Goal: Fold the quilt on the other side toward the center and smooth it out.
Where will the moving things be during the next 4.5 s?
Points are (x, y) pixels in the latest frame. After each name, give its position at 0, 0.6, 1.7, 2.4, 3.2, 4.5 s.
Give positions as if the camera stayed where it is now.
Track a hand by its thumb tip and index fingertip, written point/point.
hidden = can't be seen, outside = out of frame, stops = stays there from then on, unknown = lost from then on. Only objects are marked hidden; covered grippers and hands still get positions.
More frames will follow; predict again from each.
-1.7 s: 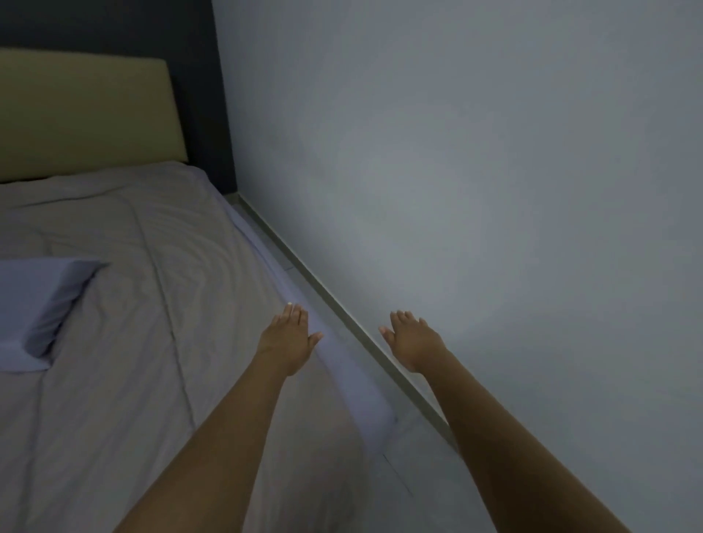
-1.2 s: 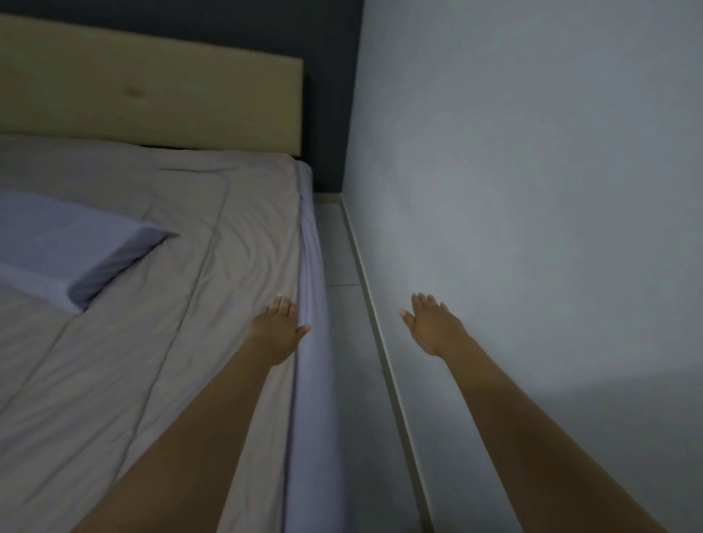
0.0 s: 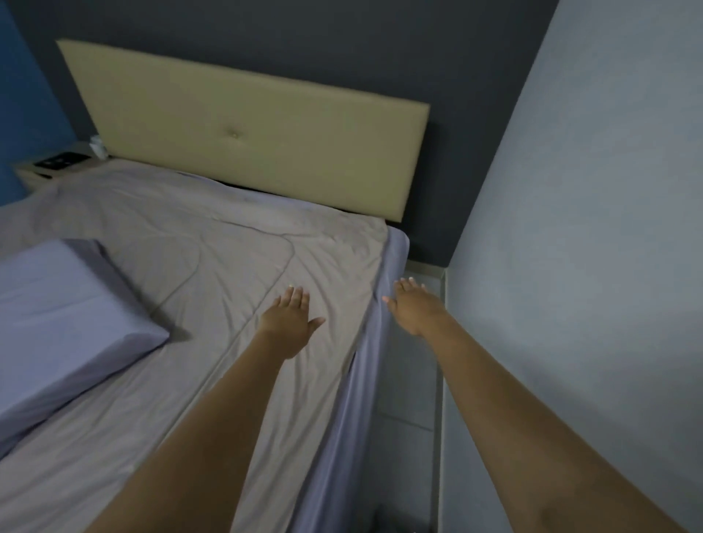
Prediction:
grey-beige quilt: (181, 330) (181, 330) (271, 218) (274, 218) (313, 223) (306, 231)
left hand: (319, 315)/(303, 288) (323, 213)/(309, 203) (307, 204)/(290, 201) (312, 207)/(306, 203) (340, 221)/(333, 216) (337, 266)/(323, 263)
right hand: (386, 297)/(399, 282) (372, 201)/(379, 197) (346, 219)/(351, 219) (359, 213)/(362, 218) (372, 227)/(375, 227) (354, 260)/(357, 252)

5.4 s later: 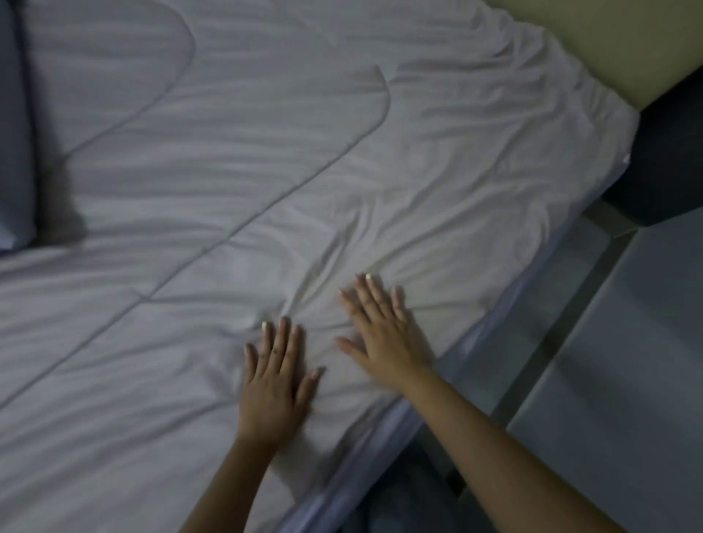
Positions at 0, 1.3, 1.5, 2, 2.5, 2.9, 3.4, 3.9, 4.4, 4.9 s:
grey-beige quilt: (253, 198) outside outside outside outside outside outside outside outside outside
left hand: (317, 365)/(295, 330) outside outside outside outside outside outside outside outside outside
right hand: (337, 336)/(346, 291) outside/(94, 504) outside outside outside outside outside outside outside outside

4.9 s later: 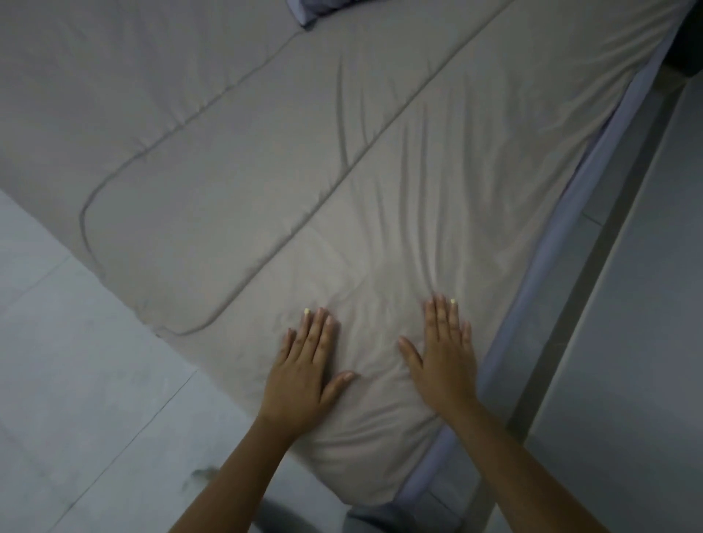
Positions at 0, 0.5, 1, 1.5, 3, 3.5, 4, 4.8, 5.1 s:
grey-beige quilt: (330, 176) (254, 175) (182, 105) (134, 58) outside outside outside outside outside
left hand: (352, 367)/(329, 318) (213, 272)/(215, 246) (134, 165)/(138, 138) (80, 113)/(93, 97) outside outside outside outside outside
right hand: (402, 334)/(431, 301) (263, 277)/(304, 265) (179, 184)/(229, 187) (147, 127)/(195, 158) outside outside outside outside outside

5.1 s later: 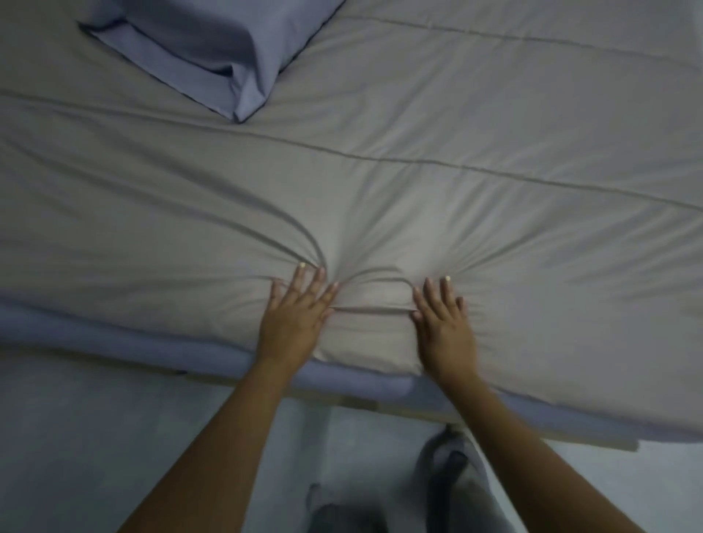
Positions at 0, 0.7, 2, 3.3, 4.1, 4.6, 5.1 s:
grey-beige quilt: (373, 198) (265, 186) (77, 164) outside outside outside outside
left hand: (329, 312)/(330, 294) (153, 278)/(160, 239) outside/(25, 215) outside outside outside outside
right hand: (416, 304)/(416, 298) (223, 279)/(266, 252) (55, 241)/(88, 233) outside outside outside outside/(0, 157)

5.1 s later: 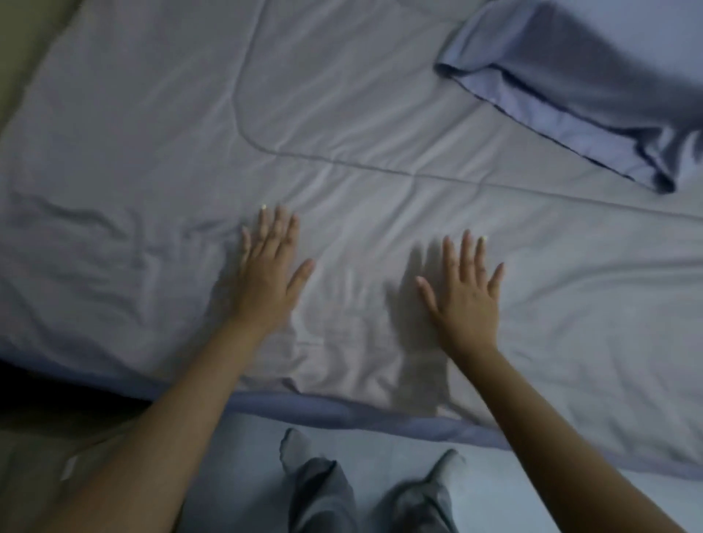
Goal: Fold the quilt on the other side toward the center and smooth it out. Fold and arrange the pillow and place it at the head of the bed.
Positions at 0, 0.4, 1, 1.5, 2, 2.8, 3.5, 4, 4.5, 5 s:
grey-beige quilt: (351, 220) (438, 231) (504, 235) (522, 247) (534, 250) (540, 205) stops
lavender pillow: (599, 77) (599, 77) (599, 77) (599, 77) (599, 77) (599, 77) (681, 3) outside outside outside
left hand: (310, 260)/(291, 221) (401, 290)/(374, 254) (514, 329)/(507, 292) (523, 341)/(502, 302) (552, 308)/(508, 258) outside (619, 5)/(538, 24) (684, 98)/(574, 111) (673, 240)/(580, 227) (683, 227)/(657, 183)
right hand: (420, 277)/(450, 243) (518, 314)/(540, 272) (614, 337)/(610, 307) (632, 355)/(623, 322) (609, 329)/(626, 291) outside outside/(702, 99) outside outside outside

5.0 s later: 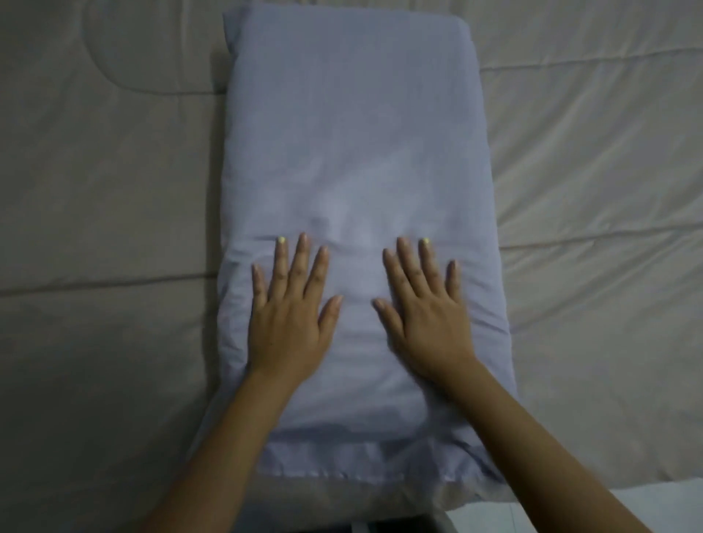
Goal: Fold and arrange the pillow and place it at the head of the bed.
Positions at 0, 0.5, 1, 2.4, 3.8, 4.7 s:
lavender pillow: (360, 236) (359, 207) (359, 203) (360, 209) (362, 228) (352, 213)
left hand: (341, 297)/(324, 251) (341, 130)/(312, 82) (330, 68)/(316, 35) (334, 183)/(311, 144) (338, 152)/(304, 100) (333, 156)/(307, 116)
right hand: (375, 294)/(391, 246) (402, 130)/(439, 88) (385, 73)/(405, 39) (381, 185)/(400, 143) (397, 166)/(429, 120) (377, 162)/(404, 121)

